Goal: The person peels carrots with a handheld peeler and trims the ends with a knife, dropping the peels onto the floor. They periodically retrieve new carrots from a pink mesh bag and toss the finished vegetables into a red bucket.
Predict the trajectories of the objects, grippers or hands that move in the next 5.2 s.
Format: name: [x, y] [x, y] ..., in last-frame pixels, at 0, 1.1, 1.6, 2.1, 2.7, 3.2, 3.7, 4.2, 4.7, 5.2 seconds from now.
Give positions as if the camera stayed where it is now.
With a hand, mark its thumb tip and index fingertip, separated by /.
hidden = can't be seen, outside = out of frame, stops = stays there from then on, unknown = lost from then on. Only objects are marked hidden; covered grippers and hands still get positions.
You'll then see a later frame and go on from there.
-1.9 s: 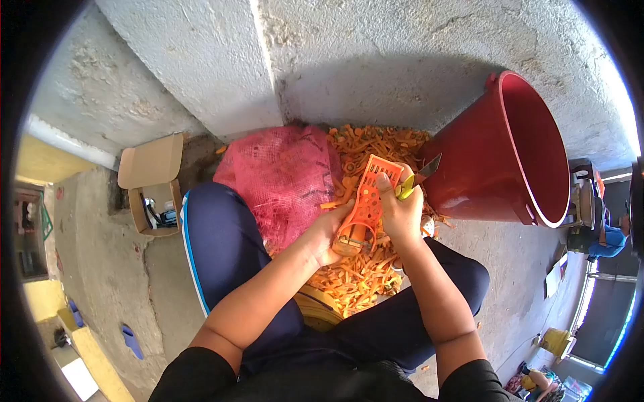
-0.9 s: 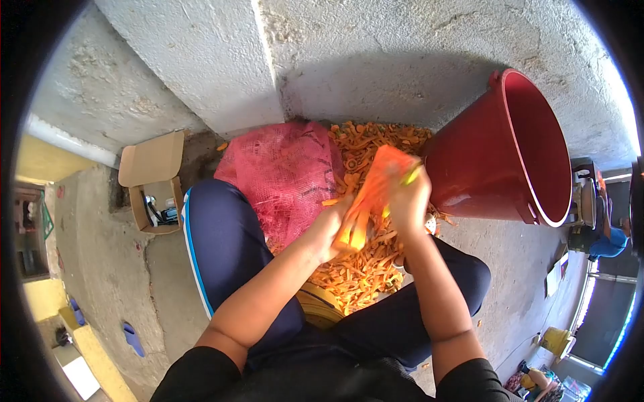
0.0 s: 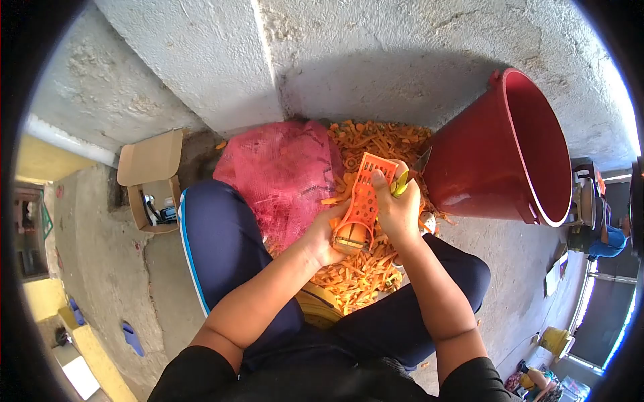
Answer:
orange plastic peeler-grater: [365, 198] [428, 156] [370, 189] [361, 197] [365, 187] [373, 179] [376, 172] [433, 158] [381, 220] [373, 240]
green-handled knife: [406, 180] [467, 148] [417, 168] [396, 181] [400, 170] [409, 164] [410, 158] [470, 148] [380, 192] [370, 184]
tapered carrot: [351, 231] [342, 212] [345, 217] [349, 230] [349, 220] [357, 213] [356, 207] [349, 218] [344, 189] [365, 214]
left hand: [347, 202]/[367, 204] [357, 211]/[359, 206] [342, 192]/[362, 198] [348, 197]/[364, 196] [343, 190]/[362, 193] [369, 228]/[371, 193] [364, 228]/[367, 199] [336, 197]/[354, 210] [351, 201]/[340, 190] [363, 223]/[364, 201]
right hand: [375, 173]/[375, 168] [445, 134]/[443, 137] [381, 162]/[379, 161] [373, 169]/[379, 172] [380, 159]/[381, 161] [387, 155]/[390, 154] [392, 149]/[399, 153] [450, 136]/[446, 142] [377, 200]/[384, 197] [359, 217]/[355, 212]

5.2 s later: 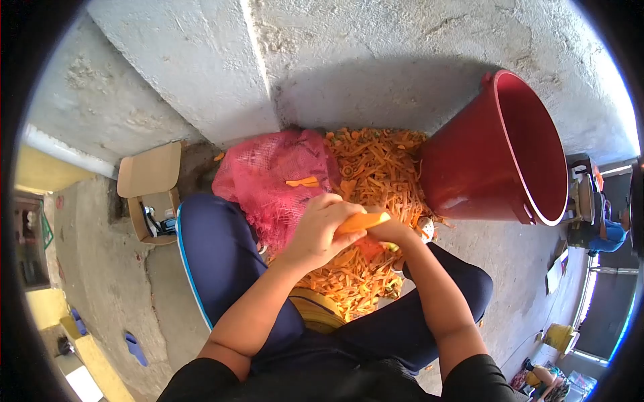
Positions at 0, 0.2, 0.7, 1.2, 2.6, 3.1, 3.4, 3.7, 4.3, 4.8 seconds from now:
orange plastic peeler-grater: [370, 247] [357, 247] [358, 223] [374, 251] [376, 251] [373, 252] [371, 244] [371, 245] [384, 254] [375, 252]
green-handled knife: [365, 192] [360, 190] [381, 189] [363, 216] [362, 223] [363, 225] [366, 219] [364, 211] [363, 232] [358, 231]
tapered carrot: [360, 222] [351, 211] [334, 203] [336, 202] [345, 215] [347, 225] [355, 251] [352, 227] [343, 226] [344, 235]
left hand: [358, 231]/[358, 210] [361, 223]/[358, 205] [330, 221]/[329, 195] [341, 220]/[337, 197] [343, 233]/[347, 212] [342, 241]/[347, 223] [349, 269]/[358, 250] [350, 245]/[354, 225] [341, 245]/[347, 229] [335, 256]/[343, 242]
right hand: [355, 225]/[352, 220] [343, 219]/[333, 212] [359, 196]/[353, 197] [365, 224]/[366, 217] [365, 227]/[364, 217] [363, 230]/[363, 220] [361, 221]/[365, 218] [361, 215]/[366, 213] [368, 233]/[370, 223] [361, 230]/[368, 219]

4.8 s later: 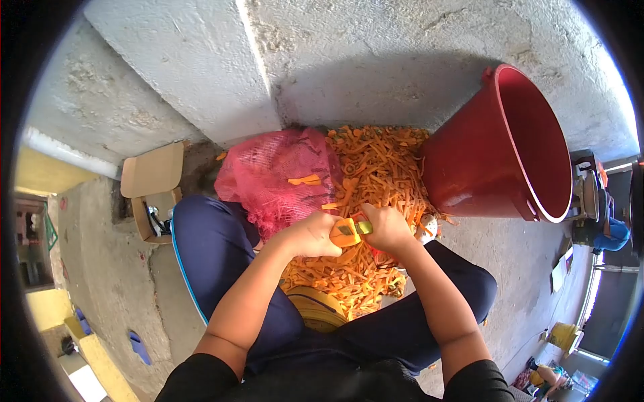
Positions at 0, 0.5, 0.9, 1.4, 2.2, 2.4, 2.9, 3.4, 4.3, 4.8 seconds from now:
orange plastic peeler-grater: [375, 249] [383, 249] [381, 258] [405, 247] [366, 217] [362, 211] [356, 207] [348, 202] [344, 198] [343, 199]
green-handled knife: [358, 228] [365, 224] [371, 220] [380, 214] [341, 200] [338, 195] [340, 196] [338, 191] stops
tapered carrot: [343, 232] [356, 243] [521, 197] hidden hidden hidden hidden hidden hidden hidden
left hand: [334, 254]/[343, 239] [351, 259]/[355, 235] [506, 200]/[535, 168] [281, 217]/[280, 215] [275, 195]/[270, 187] [262, 216]/[259, 216] [281, 212]/[279, 221] [285, 196]/[280, 196] [279, 181]/[278, 176] [265, 201]/[262, 201]
right hand: [361, 227]/[368, 216] [373, 228]/[376, 226] [365, 228]/[359, 216] [391, 221]/[397, 218] [356, 198]/[360, 192] [353, 193]/[357, 188] [353, 192]/[355, 185] [346, 187]/[351, 180] stops

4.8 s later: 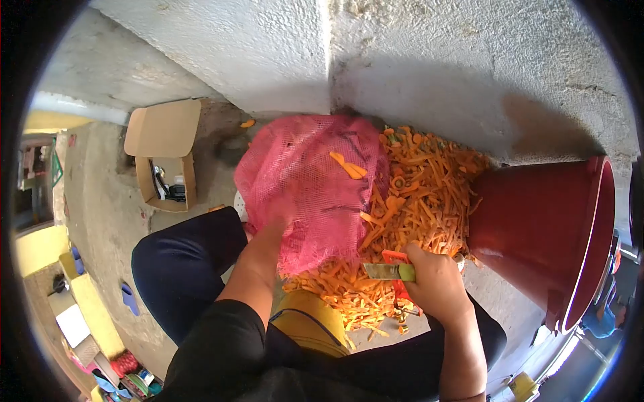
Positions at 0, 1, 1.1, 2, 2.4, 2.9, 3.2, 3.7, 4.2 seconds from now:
orange plastic peeler-grater: [399, 286] [396, 284] [400, 287] [413, 305] [428, 339] [471, 318] [469, 311] [480, 319] [491, 312]
green-handled knife: [393, 271] [393, 271] [395, 275] [409, 290] [438, 318] [510, 310] [504, 301] [516, 315] [527, 312]
long thick carrot: hidden hidden hidden hidden [259, 208] [359, 355] [362, 336] [405, 349] [425, 310]
pink mesh bag: [312, 186] [308, 180] [308, 179] [311, 182] [320, 222] stops
left hand: [290, 196]/[287, 193] [259, 164]/[251, 163] [264, 162]/[257, 160] [265, 160]/[280, 166] [217, 203]/[238, 198] [371, 326]/[390, 336] [371, 314]/[387, 318] [415, 342]/[429, 332] [428, 297]/[443, 303]
right hand: [403, 270]/[412, 260] [408, 274]/[407, 257] [407, 277]/[412, 263] [423, 292]/[429, 280] [447, 328]/[453, 315] [502, 301]/[491, 295] [490, 295]/[480, 288] [500, 307]/[499, 296] [512, 303]/[513, 286]

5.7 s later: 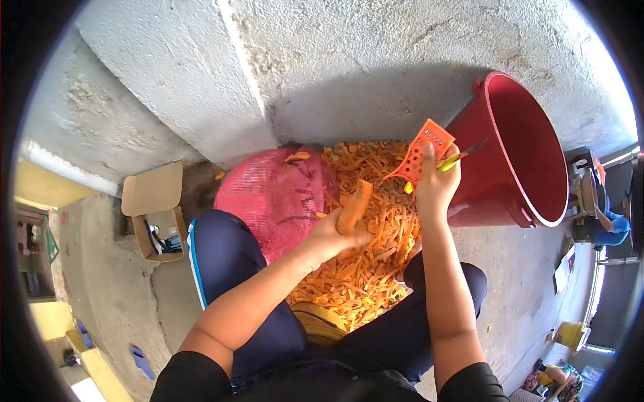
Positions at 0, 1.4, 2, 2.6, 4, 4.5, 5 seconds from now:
orange plastic peeler-grater: [419, 158] [399, 162] [414, 159] [345, 198] [348, 197] [393, 160] [349, 199]
green-handled knife: [459, 157] [429, 164] [455, 157] [380, 188] [382, 188] [439, 156] [383, 190]
long thick carrot: [353, 211] [357, 223] [349, 218] [339, 233] [342, 232] [346, 222] [344, 234]
left hand: [360, 222]/[361, 213] [344, 207]/[366, 227] [346, 208]/[355, 210] [340, 196]/[358, 198] [340, 198]/[357, 203] [344, 203]/[358, 220] [336, 194]/[358, 202]
right hand: [428, 144]/[430, 142] [410, 149]/[419, 156] [425, 146]/[427, 144] [350, 181]/[361, 172] [353, 181]/[363, 177] [404, 148]/[406, 148] [356, 182]/[366, 176]

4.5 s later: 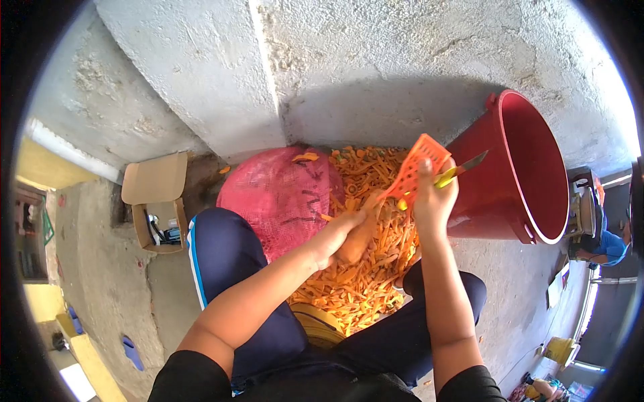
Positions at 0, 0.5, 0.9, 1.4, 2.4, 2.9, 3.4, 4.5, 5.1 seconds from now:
orange plastic peeler-grater: [413, 171] [368, 206] [424, 171] [381, 194] [427, 170] [387, 190] [372, 204] [403, 178] [369, 202]
green-handled knife: [457, 171] [402, 200] [466, 173] [418, 188] [457, 173] [436, 188] [407, 196] [444, 171] [404, 191]
long thick carrot: [360, 228] [357, 240] [361, 222] [357, 238] [368, 234] [356, 218] [358, 236] [357, 214] [357, 233]
left hand: [360, 209]/[372, 227] [353, 200]/[373, 209] [354, 205]/[372, 220] [353, 204]/[373, 219] [357, 213]/[378, 230] [348, 202]/[369, 213] [356, 198]/[378, 205] [351, 201]/[372, 213] [354, 196]/[374, 202]
right hand: [424, 160]/[426, 160] [376, 190]/[386, 185] [440, 158]/[440, 157] [396, 178]/[406, 175] [441, 157]/[448, 158] [400, 174]/[402, 174] [381, 187]/[392, 183] [416, 162]/[416, 162] [380, 182]/[389, 180]

